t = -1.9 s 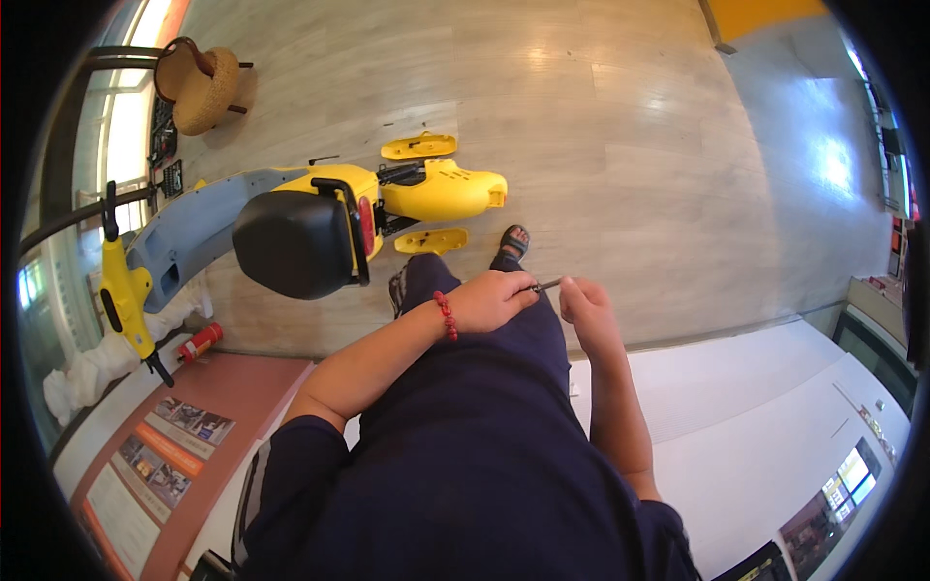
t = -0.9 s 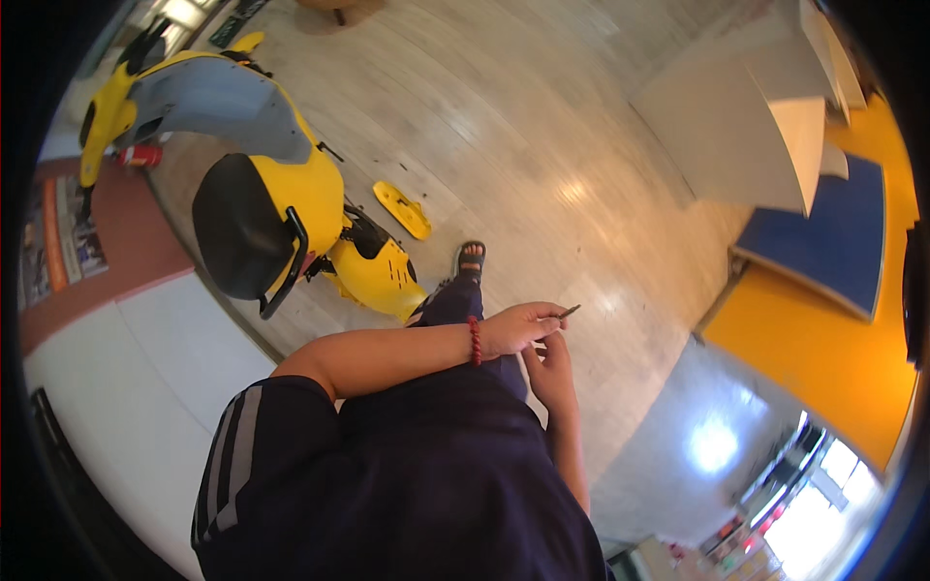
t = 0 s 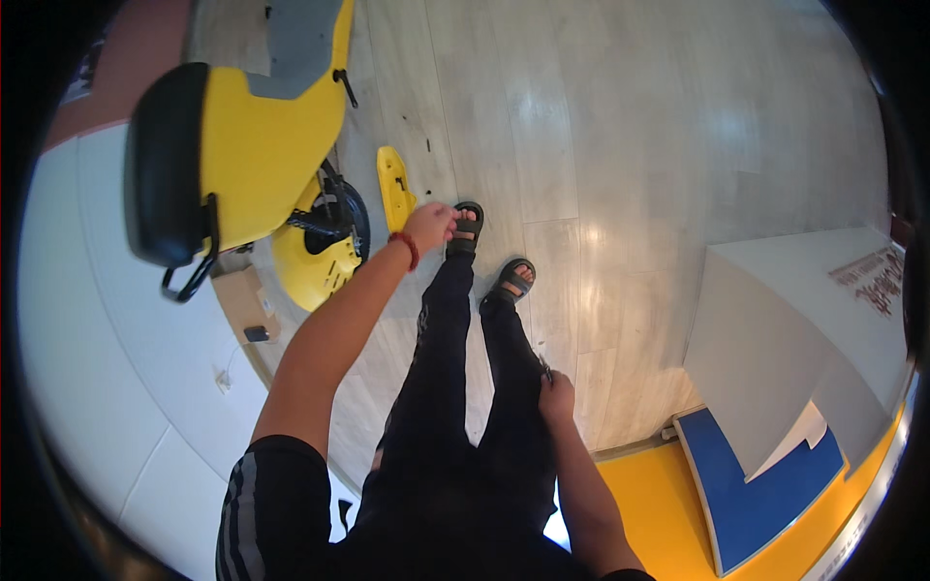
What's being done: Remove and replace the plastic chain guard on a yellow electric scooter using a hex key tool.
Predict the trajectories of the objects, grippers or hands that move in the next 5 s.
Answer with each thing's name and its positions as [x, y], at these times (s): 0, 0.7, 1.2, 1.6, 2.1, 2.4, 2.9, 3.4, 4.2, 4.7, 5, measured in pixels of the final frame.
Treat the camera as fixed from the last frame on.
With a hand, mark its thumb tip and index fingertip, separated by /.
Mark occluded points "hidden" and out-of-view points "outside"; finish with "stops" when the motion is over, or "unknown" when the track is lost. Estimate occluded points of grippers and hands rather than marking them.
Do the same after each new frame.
black L-shaped driver handle: [546, 372] [587, 362] [575, 350] [571, 347] [391, 435] [264, 496] [191, 431] [85, 333] [80, 195] hidden [87, 109]
steel hex bit: hidden hidden hidden hidden hidden hidden [120, 428] [88, 352] [71, 203] [90, 103] [77, 110]
left hand: [451, 208]/[456, 216] [420, 148]/[412, 151] [461, 196]/[457, 205] [457, 313]/[466, 318] [359, 423]/[375, 411] [237, 464]/[259, 468] [123, 427]/[131, 433] [80, 340]/[83, 346] [74, 163]/[70, 180] [84, 108]/[93, 103] [104, 102]/[105, 103]
right hand: [545, 376]/[549, 378] [579, 355]/[577, 355] [572, 349]/[573, 351] [571, 356]/[577, 358] [390, 447]/[405, 448] [249, 488]/[275, 503] [176, 413]/[194, 434] [84, 342]/[93, 343] [77, 192]/[83, 187] unknown

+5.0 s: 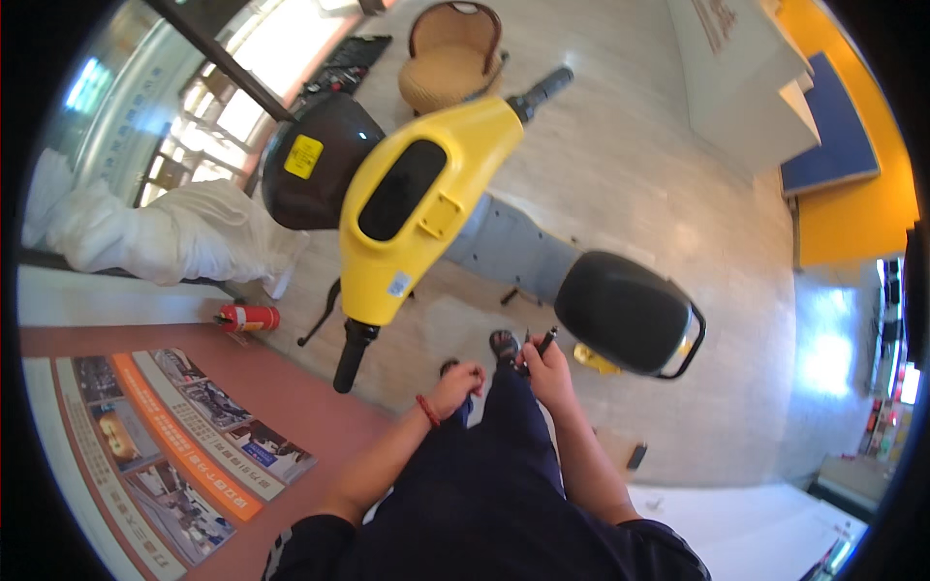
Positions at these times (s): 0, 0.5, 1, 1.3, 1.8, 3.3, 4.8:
black L-shaped driver handle: [545, 344] [585, 369] [658, 376] [670, 384] [669, 415] [639, 439] [667, 451]
dark pointed screwdriver bit: hidden hidden [684, 337] [698, 345] [694, 384] [668, 409] [693, 423]
steel hex bit: [519, 366] [519, 386] hidden hidden hidden hidden hidden
left hand: [480, 382]/[484, 380] [574, 349]/[574, 353] [690, 323]/[692, 330] [700, 336]/[701, 335] [698, 383]/[700, 377] [686, 396]/[671, 405] [734, 387]/[702, 413]
right hand: [526, 346]/[524, 350] [567, 366]/[563, 364] [658, 383]/[648, 374] [674, 393]/[659, 382] [668, 425]/[656, 411] [651, 447]/[619, 437] [687, 451]/[658, 447]

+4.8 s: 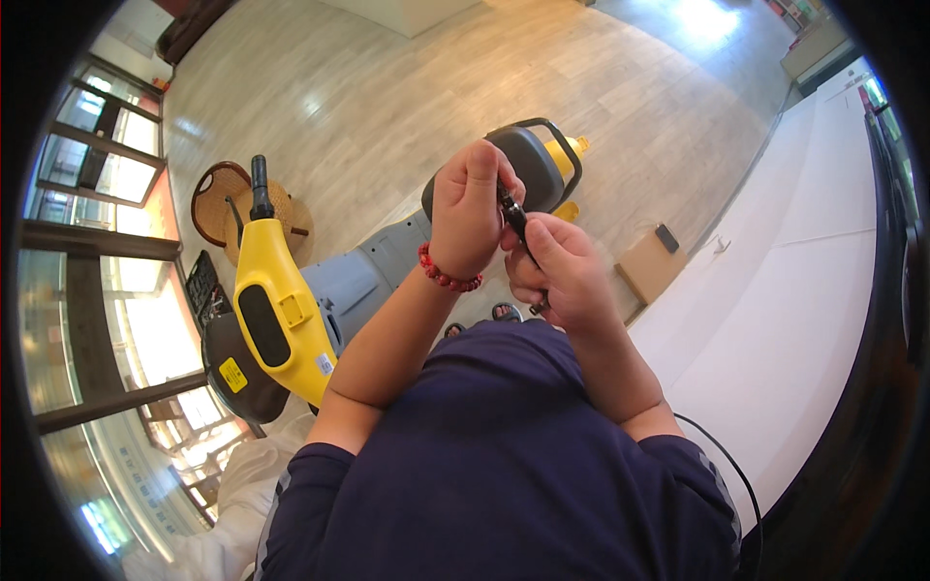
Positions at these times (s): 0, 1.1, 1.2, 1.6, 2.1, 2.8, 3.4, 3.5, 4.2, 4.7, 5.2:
black L-shaped driver handle: [522, 234] [524, 206] [524, 204] [517, 220] [528, 236] [560, 309] [567, 316] [565, 317] [545, 329] stops
dark pointed screwdriver bit: [503, 196] [511, 180] [509, 179] [505, 192] [520, 213] [555, 295] [564, 307] [562, 311] [544, 324] stops
left hand: [477, 142]/[505, 181] [488, 130]/[505, 168] [483, 127]/[504, 161] [488, 150]/[503, 169] [509, 180]/[518, 201] [555, 280]/[557, 293] [566, 307]/[568, 313] [564, 308]/[565, 314] [545, 323]/[546, 329] [543, 323]/[546, 328] [538, 300]/[537, 300]
right hand: [538, 212]/[511, 242] [534, 200]/[512, 222] [530, 197]/[510, 214] [520, 219]/[504, 228] [532, 236]/[512, 235] [560, 309]/[549, 307] [567, 316]/[562, 318] [564, 315]/[558, 318] [544, 328]/[539, 329] stops

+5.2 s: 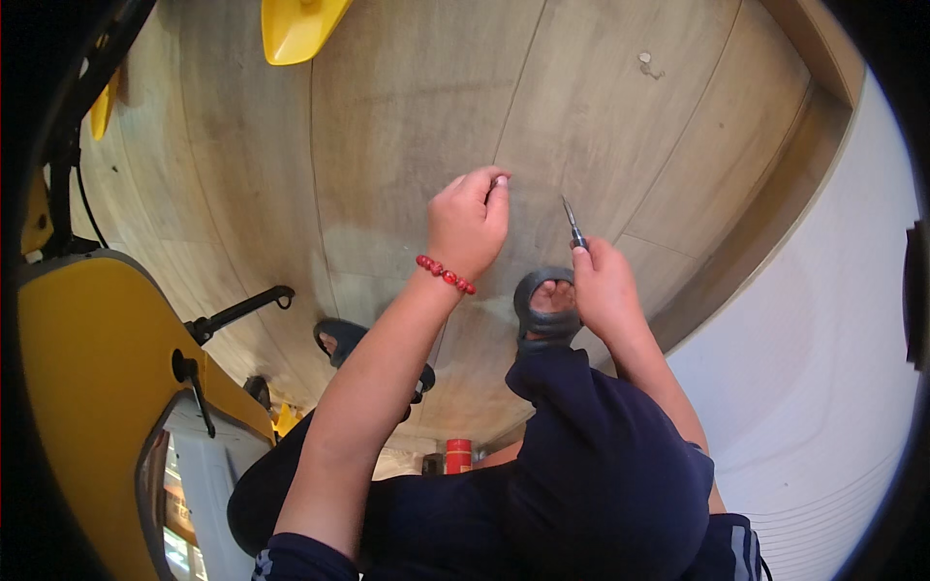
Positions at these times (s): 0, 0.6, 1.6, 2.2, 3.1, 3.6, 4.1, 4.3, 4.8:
black L-shaped driver handle: [581, 247] [583, 231] [589, 214] [362, 120] [263, 75] [87, 185] stops
dark pointed screwdriver bit: [570, 214] [568, 205] [569, 190] [278, 80] [176, 69] [49, 217] stops
steel hex bit: [498, 182] [489, 135] [484, 136] [403, 202] [394, 198] [351, 223] stops
left hand: [501, 182]/[503, 177] [492, 138]/[494, 136] [492, 133]/[491, 134] [408, 209]/[407, 197] [395, 205]/[388, 190] [71, 214]/[80, 164] [75, 213]/[74, 171] [71, 210]/[75, 164] [67, 208]/[76, 163]
right hand: [581, 246]/[578, 252] [577, 236]/[574, 251] [583, 214]/[586, 213] [351, 145]/[343, 125] [268, 105]/[254, 89] [92, 193]/[104, 181] [95, 192]/[107, 183] [93, 187]/[106, 179] [87, 191]/[104, 178]

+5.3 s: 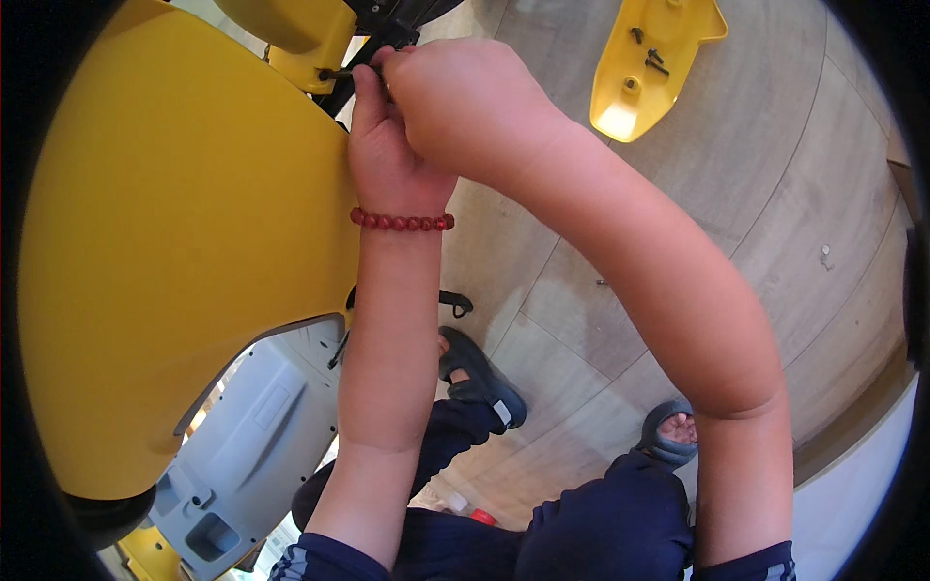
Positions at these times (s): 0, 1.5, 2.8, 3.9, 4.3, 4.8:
black L-shaped driver handle: [384, 76] [416, 78] [417, 91] [427, 98] [422, 107] [419, 103]
left hand: [356, 73]/[393, 49] [361, 72]/[392, 62] [357, 86]/[385, 61] [366, 78]/[405, 69] [360, 84]/[394, 72] [373, 97]/[397, 72]
right hand: [406, 108]/[409, 94] [461, 111]/[468, 120] [430, 120]/[448, 110] [438, 124]/[452, 122] [453, 110]/[463, 113] [448, 123]/[452, 122]

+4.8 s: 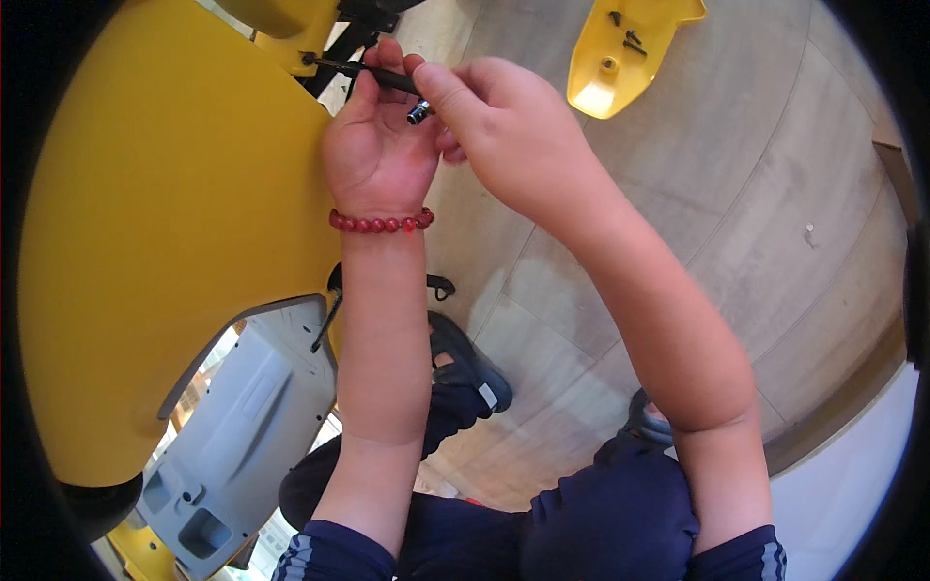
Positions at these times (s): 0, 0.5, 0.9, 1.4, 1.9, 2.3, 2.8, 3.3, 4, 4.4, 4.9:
black L-shaped driver handle: [398, 81] [408, 84] [389, 69] [399, 93] [415, 75] [408, 79] [413, 121] [438, 226] [444, 239] [441, 250] [438, 259]
dark pointed screwdriver bit: [330, 62] [328, 61] [325, 62] [327, 63] [330, 59] [326, 61] [341, 66] [397, 166] [399, 171] [398, 184] [395, 191]
left hand: [354, 77]/[377, 52] [349, 70]/[370, 58] [363, 65]/[390, 50] [357, 64]/[378, 56] [361, 60]/[388, 51] [367, 73]/[391, 55] [378, 93]/[393, 69] [419, 201]/[435, 183] [427, 219]/[441, 200] [424, 229]/[439, 212] [419, 234]/[433, 219]
right hand: [426, 98]/[431, 98] [450, 77]/[462, 101] [419, 88]/[435, 56] [418, 132]/[453, 98] [427, 121]/[426, 86] [425, 111]/[438, 102] [444, 96]/[453, 97] [304, 66]/[328, 71] [322, 56]/[331, 55] [315, 59]/[330, 46] [309, 48]/[332, 54]

